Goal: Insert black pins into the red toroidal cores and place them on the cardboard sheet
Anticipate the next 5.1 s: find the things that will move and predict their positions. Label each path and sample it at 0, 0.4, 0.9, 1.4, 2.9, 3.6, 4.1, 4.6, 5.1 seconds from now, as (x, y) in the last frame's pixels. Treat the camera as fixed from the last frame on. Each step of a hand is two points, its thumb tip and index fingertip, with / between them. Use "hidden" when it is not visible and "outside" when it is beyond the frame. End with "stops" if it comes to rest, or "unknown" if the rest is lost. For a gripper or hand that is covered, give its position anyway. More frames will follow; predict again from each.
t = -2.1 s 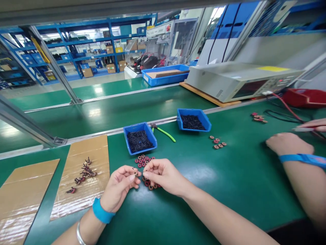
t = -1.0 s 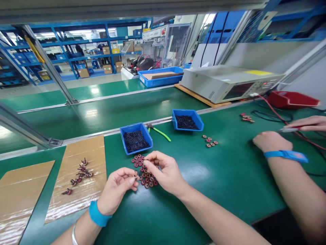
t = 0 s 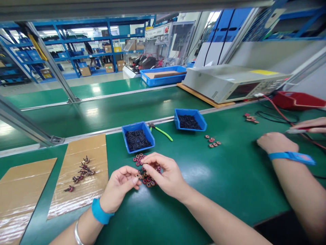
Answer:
red toroidal core: (139, 176) (138, 175) (138, 175) (137, 173) (129, 172) (129, 170) (130, 170) (130, 171) (126, 168)
left hand: (139, 178)/(138, 174) (140, 180)/(136, 174) (140, 181)/(135, 175) (138, 179)/(134, 173) (129, 166)/(132, 169) (128, 167)/(130, 170) (129, 167)/(131, 169) (129, 167)/(131, 170) (125, 168)/(126, 164)
right hand: (147, 166)/(145, 165) (148, 166)/(145, 168) (147, 167)/(145, 169) (148, 165)/(143, 164) (136, 157)/(138, 161) (134, 170)/(136, 173) (135, 159)/(136, 156) (135, 162)/(134, 162) (147, 150)/(144, 145)

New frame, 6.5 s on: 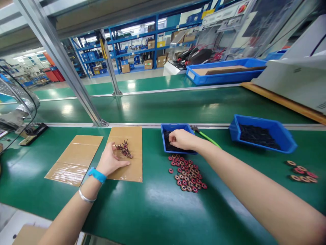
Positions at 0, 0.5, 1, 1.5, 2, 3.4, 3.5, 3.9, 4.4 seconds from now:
left hand: (129, 162)/(116, 143) (133, 150)/(120, 136) (173, 174)/(170, 169) (173, 172)/(170, 167) (173, 173)/(168, 168) (173, 174)/(170, 170) (173, 173)/(170, 170) (173, 173)/(169, 169) (174, 176)/(170, 172)
right hand: (172, 144)/(171, 144) (173, 142)/(171, 143) (173, 136)/(170, 137) (183, 168)/(177, 165) (179, 169)/(176, 169) (186, 171)/(183, 171) (187, 171)/(183, 169) (186, 171)/(180, 169) (183, 173)/(178, 173)

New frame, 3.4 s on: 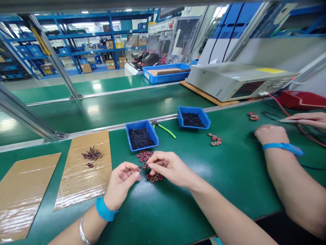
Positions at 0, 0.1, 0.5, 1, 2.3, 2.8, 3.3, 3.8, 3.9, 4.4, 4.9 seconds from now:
right hand: (148, 166)/(147, 166) (149, 166)/(147, 165) (148, 167)/(145, 165) (146, 169)/(143, 169) (149, 168)/(145, 167) (149, 169)/(146, 168) (148, 169)/(145, 169) (148, 170)/(147, 172) (149, 169)/(149, 172) (149, 170)/(144, 165) (152, 161)/(150, 162)

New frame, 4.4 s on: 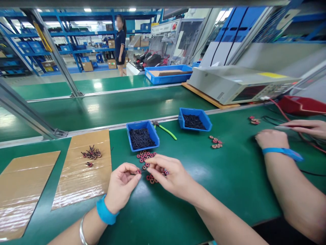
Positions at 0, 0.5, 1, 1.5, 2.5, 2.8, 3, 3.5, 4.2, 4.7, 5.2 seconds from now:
red toroidal core: (139, 171) (139, 171) (140, 171) (140, 171) (97, 154) (98, 155) (97, 157) (91, 156) (118, 170) stops
black pin: hidden (144, 166) hidden hidden (99, 150) (97, 149) (96, 151) (91, 149) (121, 165) stops
left hand: (141, 175)/(138, 172) (141, 174)/(138, 170) (141, 174)/(137, 171) (141, 174)/(137, 171) (97, 156)/(95, 153) (96, 156)/(99, 153) (95, 157)/(99, 153) (89, 154)/(94, 152) (117, 170)/(121, 167) stops
right hand: (150, 171)/(145, 166) (153, 162)/(151, 163) (148, 162)/(146, 160) (146, 163)/(144, 160) (112, 163)/(113, 162) (113, 161)/(114, 163) (118, 160)/(118, 160) (114, 163)/(114, 164) (130, 165)/(127, 165) (129, 167)/(126, 167) (127, 172)/(122, 168)

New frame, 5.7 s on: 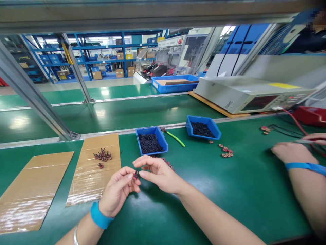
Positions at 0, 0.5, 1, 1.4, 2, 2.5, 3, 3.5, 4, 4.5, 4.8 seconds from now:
red toroidal core: (135, 176) (137, 179) (138, 179) (115, 166) (90, 167) hidden hidden hidden hidden hidden hidden
red toroidal core: hidden hidden hidden hidden hidden hidden hidden (145, 170) (147, 176) stops
left hand: (133, 174)/(136, 175) (135, 176)/(138, 178) (136, 176)/(138, 178) (113, 170)/(112, 163) (97, 167)/(93, 167) (102, 176)/(100, 169) (148, 166)/(145, 160) (146, 172)/(143, 170) (151, 179)/(147, 175) stops
right hand: (140, 173)/(136, 167) (144, 178)/(140, 173) (148, 176)/(146, 175) (168, 165)/(166, 161) (123, 155)/(121, 155) (123, 153)/(120, 154) (177, 157)/(175, 154) (171, 163)/(167, 164) (160, 176)/(155, 173) (153, 178)/(150, 174) (152, 176)/(151, 179)

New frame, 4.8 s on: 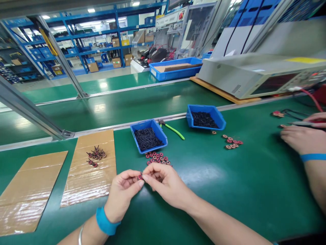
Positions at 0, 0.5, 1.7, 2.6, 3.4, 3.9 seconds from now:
left hand: (143, 182)/(140, 175) (144, 183)/(141, 177) (146, 185)/(145, 181) (143, 182)/(141, 177) (146, 185)/(143, 180) (146, 186)/(143, 181)
right hand: (144, 177)/(144, 179) (145, 179)/(146, 178) (148, 181)/(146, 175) (148, 175)/(149, 169) (150, 167)/(146, 164) (150, 168)/(146, 165)

